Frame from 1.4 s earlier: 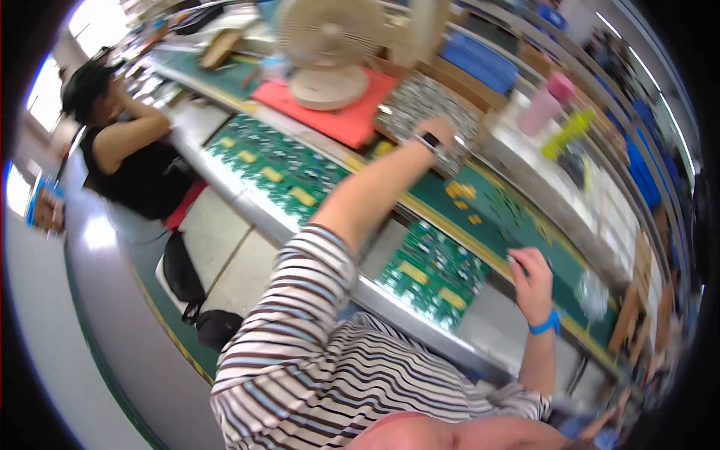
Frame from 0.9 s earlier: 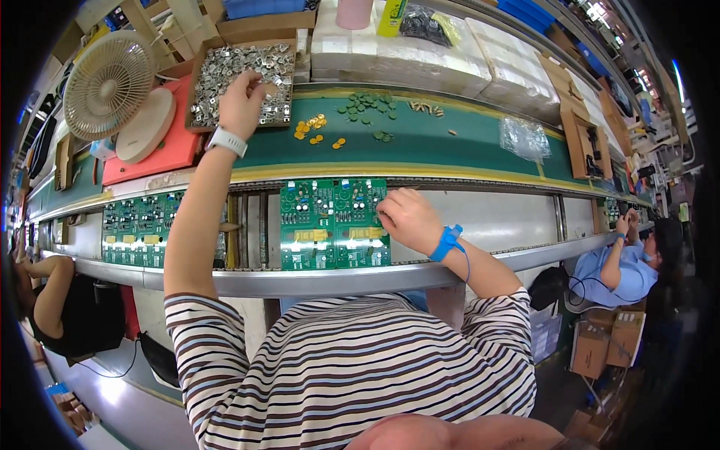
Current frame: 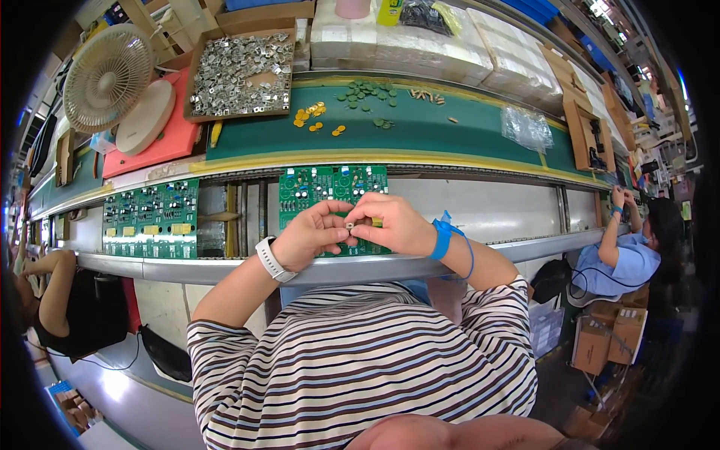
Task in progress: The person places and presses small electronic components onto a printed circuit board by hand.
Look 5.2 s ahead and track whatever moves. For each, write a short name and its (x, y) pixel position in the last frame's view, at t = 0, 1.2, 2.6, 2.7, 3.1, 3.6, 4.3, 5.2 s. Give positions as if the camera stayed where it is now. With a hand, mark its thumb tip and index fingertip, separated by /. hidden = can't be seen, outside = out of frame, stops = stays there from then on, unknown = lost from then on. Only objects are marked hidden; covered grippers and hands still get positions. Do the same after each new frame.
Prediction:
left hand: (345, 231)/(351, 213) (298, 254)/(299, 248) (298, 261)/(302, 243) (285, 215)/(289, 196) (254, 79)/(247, 78) (298, 111)/(300, 99) (349, 257)/(352, 252) (348, 257)/(355, 251)
right hand: (356, 232)/(347, 219) (326, 202)/(321, 190) (287, 114)/(278, 107) (320, 153)/(311, 141) (385, 243)/(383, 233) (379, 256)/(378, 249) (353, 154)/(353, 145) (272, 81)/(269, 80)

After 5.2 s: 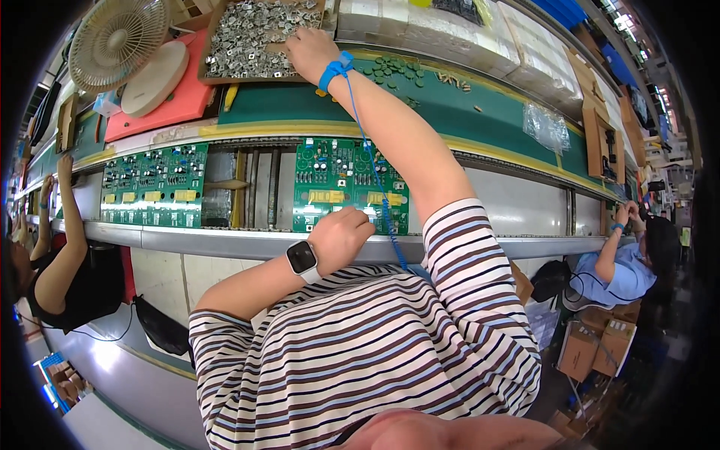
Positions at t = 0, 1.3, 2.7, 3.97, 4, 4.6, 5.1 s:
green circuit board: (351, 187) (338, 195) (577, 204) stops
green circuit board: (174, 186) (174, 186) (358, 188) stops
left hand: (361, 237)/(369, 232) (249, 223)/(241, 211) (308, 152)/(307, 141) (330, 153)/(334, 145) (330, 154)/(333, 147) (333, 175)/(333, 170) (338, 175)/(337, 171)
right hand: (294, 50)/(290, 49) (341, 228)/(340, 224) (489, 197)/(489, 191) (409, 184)/(407, 179) stops

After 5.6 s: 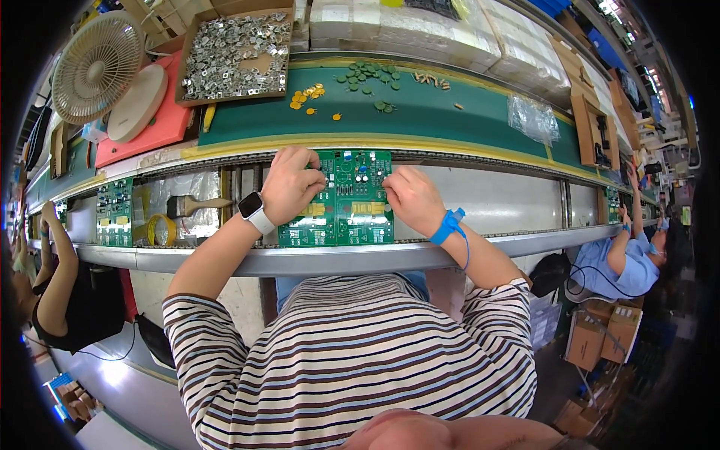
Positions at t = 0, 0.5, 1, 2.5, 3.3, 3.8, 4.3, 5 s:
left hand: (319, 187)/(318, 183) (321, 188)/(321, 186) (338, 171)/(336, 168) (289, 147)/(290, 140) (291, 160)/(294, 153) (293, 165)/(294, 158) (293, 169)/(293, 164) (287, 168)/(285, 167)
right hand: (390, 191)/(389, 187) (388, 189)/(386, 186) (446, 117)/(444, 113) (365, 166)/(363, 161) (364, 168)/(361, 164) (365, 168)/(362, 166) (364, 187)/(362, 177) (359, 192)/(358, 181)

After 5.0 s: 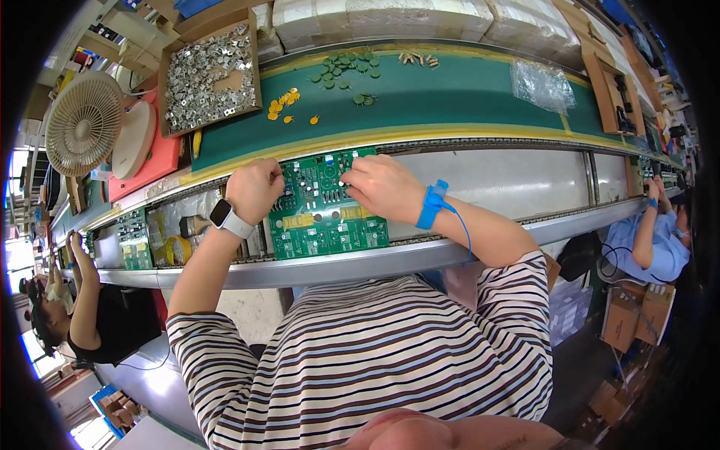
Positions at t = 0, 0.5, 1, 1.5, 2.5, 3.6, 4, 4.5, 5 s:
small metal terminal: hidden hidden hidden hidden (234, 69) (309, 186) (344, 237) (348, 244) (348, 244)
left hand: (278, 179)/(276, 178) (275, 177)/(274, 178) (276, 175)/(275, 177) (263, 140)/(258, 140) (221, 72)/(218, 72) (315, 247)/(327, 233) (315, 252)/(322, 237) (248, 109)/(247, 101) (247, 111)/(241, 109)
right hand: (351, 194)/(348, 183) (350, 193)/(356, 188) (348, 191)/(348, 183) (255, 91)/(255, 90) (241, 76)/(241, 67) (360, 213)/(351, 211) (354, 245)/(354, 242) (359, 247)/(349, 235) (383, 220)/(375, 218)

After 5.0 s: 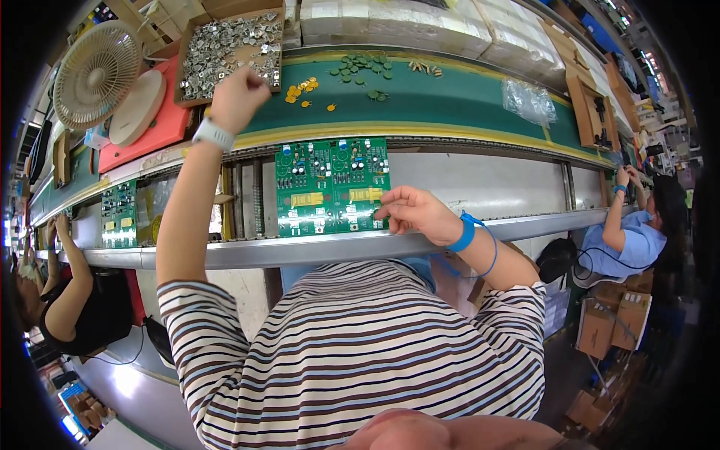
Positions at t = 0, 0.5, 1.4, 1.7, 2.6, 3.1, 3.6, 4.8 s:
left hand: (267, 91)/(260, 88) (282, 230)/(292, 213) (293, 234)/(296, 230) (295, 242)/(299, 236) (254, 64)/(254, 56) (256, 66)/(256, 59) (317, 189)/(321, 183) (365, 98)/(362, 91)
right hand: (388, 205)/(379, 204) (382, 203)/(370, 203) (383, 204)/(380, 210) (383, 201)/(378, 207) (386, 218)/(382, 218) (381, 233)/(376, 224) (388, 195)/(379, 186) (386, 188)/(384, 183)

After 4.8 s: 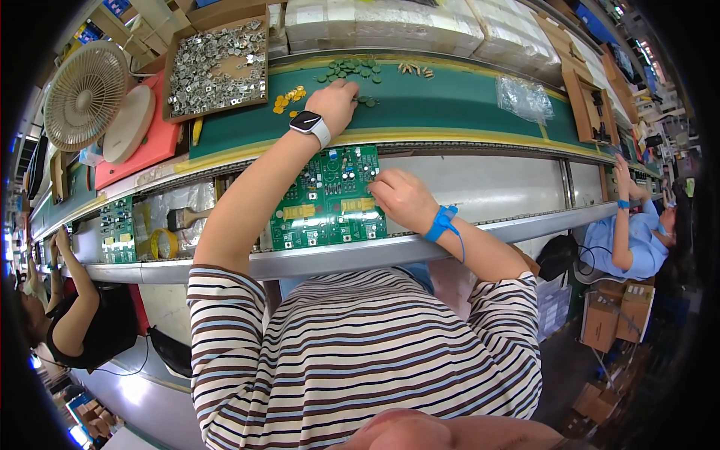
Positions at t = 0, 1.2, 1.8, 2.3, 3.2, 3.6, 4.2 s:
left hand: (354, 103)/(351, 97) (300, 231)/(301, 224) (305, 237)/(306, 228) (274, 237)/(270, 216) (278, 249)/(271, 223) (280, 251)/(273, 226) (159, 212)/(143, 205)
right hand: (378, 195)/(376, 191) (375, 106)/(368, 96) (364, 220)/(360, 210) (373, 225)/(372, 216) (377, 230)/(380, 225) (378, 228)/(380, 224) (327, 247)/(314, 228)

